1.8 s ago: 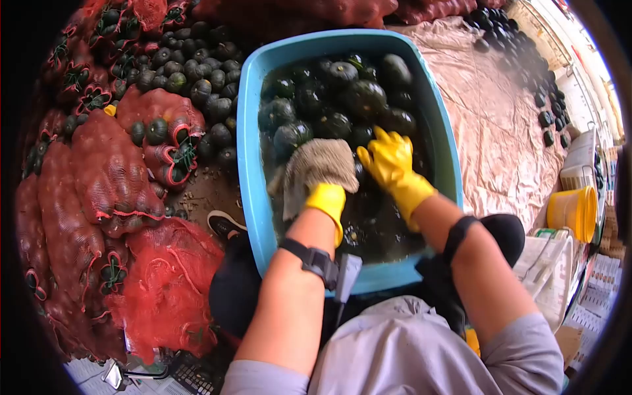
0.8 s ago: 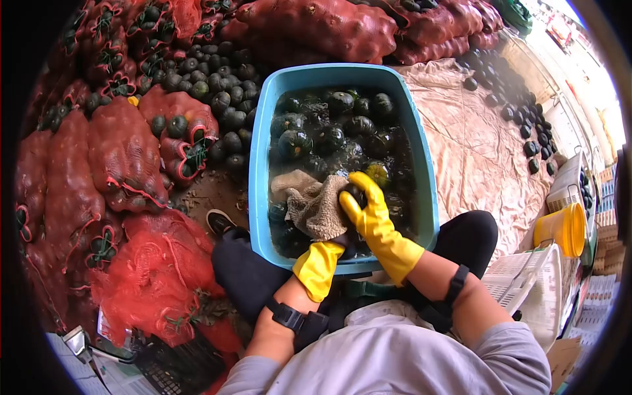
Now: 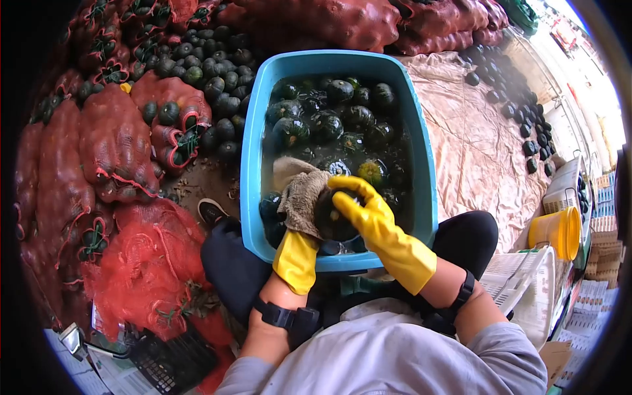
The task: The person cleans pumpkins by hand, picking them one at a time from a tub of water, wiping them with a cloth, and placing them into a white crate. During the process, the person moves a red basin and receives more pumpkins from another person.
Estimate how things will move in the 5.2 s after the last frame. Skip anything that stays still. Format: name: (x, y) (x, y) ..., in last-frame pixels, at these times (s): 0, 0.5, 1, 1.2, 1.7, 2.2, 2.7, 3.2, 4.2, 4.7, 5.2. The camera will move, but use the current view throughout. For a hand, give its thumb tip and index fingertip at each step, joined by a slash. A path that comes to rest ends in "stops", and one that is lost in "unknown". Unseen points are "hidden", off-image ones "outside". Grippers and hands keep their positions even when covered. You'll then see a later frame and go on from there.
beige cloth: (302, 199) (295, 202) (299, 204) (296, 203) (298, 203) (276, 211) (286, 195) (318, 209) (296, 207) (293, 209) (288, 205)
dark green pumpkin: (338, 213) (330, 196) (334, 199) (330, 199) (341, 216) hidden hidden hidden hidden hidden hidden
dark green pumpkin: hidden hidden hidden hidden hidden (335, 175) (312, 213) (343, 189) (329, 208) (425, 147) hidden
dark green pumpkin: hidden hidden hidden hidden hidden hidden hidden hidden hidden (352, 206) (342, 190)
left hand: (348, 201)/(336, 187) (337, 195)/(318, 176) (336, 200)/(324, 178) (329, 193)/(315, 175) (319, 187)/(323, 177) (293, 195)/(290, 181) (313, 185)/(312, 172) (367, 210)/(347, 167) (334, 206)/(322, 181) (288, 176)/(307, 172) (289, 183)/(294, 180)
right hand: (339, 193)/(337, 173) (331, 200)/(338, 174) (328, 215)/(334, 174) (331, 200)/(334, 177) (357, 190)/(332, 195) (337, 190)/(332, 155) (308, 215)/(308, 178) (327, 200)/(336, 169) (330, 219)/(333, 178) (443, 151)/(432, 141) (329, 202)/(332, 177)

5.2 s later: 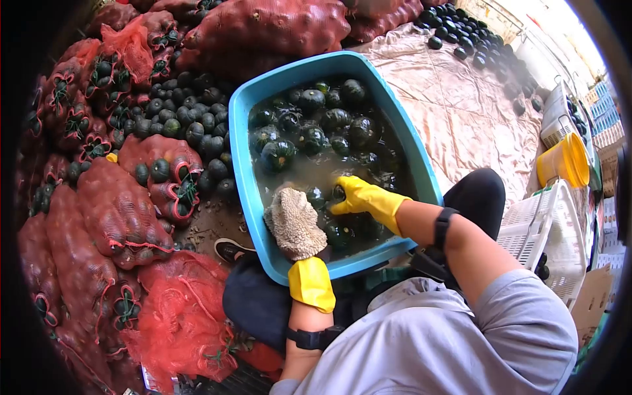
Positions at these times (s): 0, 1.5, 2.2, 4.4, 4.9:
beige cloth: (295, 223) (294, 220) (314, 224) (300, 221) (307, 228)
dark green pumpkin: (342, 194) (331, 218) (331, 209) hidden hidden
dark green pumpkin: hidden hidden hidden (328, 221) (328, 205)
left hand: (290, 203)/(294, 198) (325, 200)/(319, 198) (347, 203)/(331, 186) (343, 214)/(327, 196) (341, 208)/(318, 191)
right hand: (332, 208)/(328, 184) (336, 228)/(323, 195) (325, 216)/(332, 186) (320, 202)/(316, 191) (325, 208)/(335, 187)

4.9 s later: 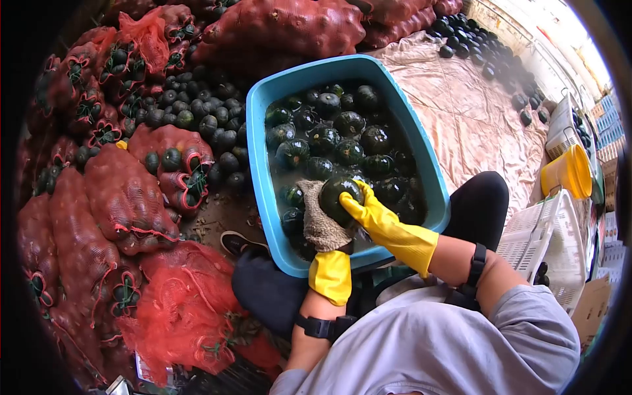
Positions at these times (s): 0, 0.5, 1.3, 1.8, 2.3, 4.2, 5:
dark green pumpkin: hidden hidden hidden (366, 181) (332, 215) (339, 199) (342, 224)
left hand: (354, 201)/(332, 184) (349, 194)/(326, 175) (311, 185)/(321, 184) (316, 192)/(319, 188) (325, 191)/(331, 179) (340, 202)/(326, 191) (349, 214)/(334, 212)
right hand: (338, 200)/(348, 182) (330, 203)/(343, 169) (369, 172)/(370, 162) (365, 175)/(354, 172) (323, 215)/(325, 192) (328, 207)/(345, 175) (343, 224)/(335, 205)

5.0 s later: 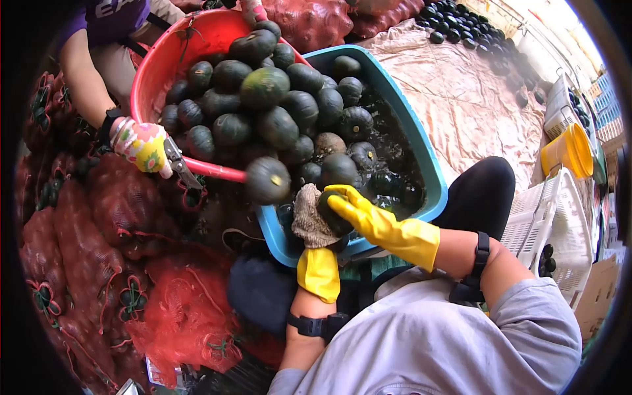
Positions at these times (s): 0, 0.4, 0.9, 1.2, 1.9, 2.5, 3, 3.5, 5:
beige cloth: (310, 217) (326, 212) (329, 216) (323, 226) (317, 238) (323, 234) (315, 196) (318, 209) (323, 208)
dark green pumpkin: (337, 210) (379, 177) (582, 227) hidden hidden hidden hidden hidden hidden
dark green pumpkin: hidden hidden hidden hidden hidden (394, 196) (345, 177) (340, 189) (348, 184)
left hand: (344, 201)/(329, 200) (320, 183)/(329, 182) (340, 193)/(339, 191) (345, 216)/(341, 212) (347, 233)/(337, 228) (358, 222)/(341, 199) (332, 187)/(332, 160) (356, 186)/(335, 168) (361, 188)/(334, 167)
right hand: (336, 209)/(328, 191) (400, 154)/(365, 156) (582, 212)/(575, 188) (417, 194)/(410, 167) (370, 222)/(369, 200) (377, 209)/(379, 177) (319, 192)/(320, 158) (326, 190)/(323, 165) (349, 185)/(362, 162)

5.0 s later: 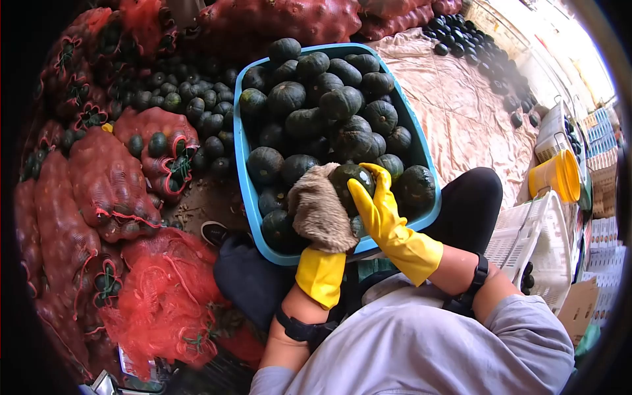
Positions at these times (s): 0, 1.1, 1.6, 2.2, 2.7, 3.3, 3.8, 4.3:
beige cloth: (320, 207) (317, 199) (327, 199) (324, 194) (327, 198) (319, 211) (308, 215) (321, 235)
dark green pumpkin: (352, 186) (372, 199) (588, 233) hidden hidden hidden hidden hidden
green pumpkin with an orange patch: (377, 85) (377, 85) (377, 85) (378, 78) (398, 178) (350, 189) (346, 190) (359, 125)
left hand: (362, 191)/(336, 165) (349, 180)/(340, 170) (351, 180)/(352, 173) (351, 176)/(348, 169) (356, 191)/(360, 177) (376, 211)/(345, 172) (369, 219)/(340, 189) (361, 232)/(335, 210)
right hand: (348, 186)/(362, 163) (382, 171)/(352, 169) (551, 158)/(537, 130) (389, 73)/(374, 72) (421, 153)/(389, 146) (373, 178)/(360, 167) (347, 199)/(340, 165) (323, 208)/(306, 174)

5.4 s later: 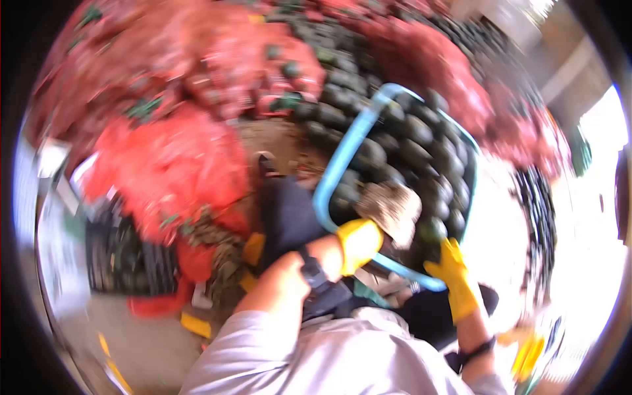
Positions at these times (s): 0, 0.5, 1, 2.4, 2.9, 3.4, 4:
beige cloth: (390, 209) (392, 214) (393, 239) (400, 208) (395, 203) (389, 202) (389, 199)
dark green pumpkin: hidden (428, 244) (441, 254) (439, 188) (427, 201) (421, 200) (420, 217)
left hand: (414, 237)/(417, 222) (418, 220)/(414, 219) (416, 265)/(411, 261) (430, 212)/(434, 183) (422, 212)/(428, 181) (425, 220)/(418, 183) (417, 218)/(417, 187)
right hand: (426, 265)/(443, 240) (418, 254)/(431, 233) (426, 264)/(445, 242) (423, 190)/(452, 179) (439, 192)/(443, 181) (423, 208)/(435, 184) (416, 223)/(425, 199)

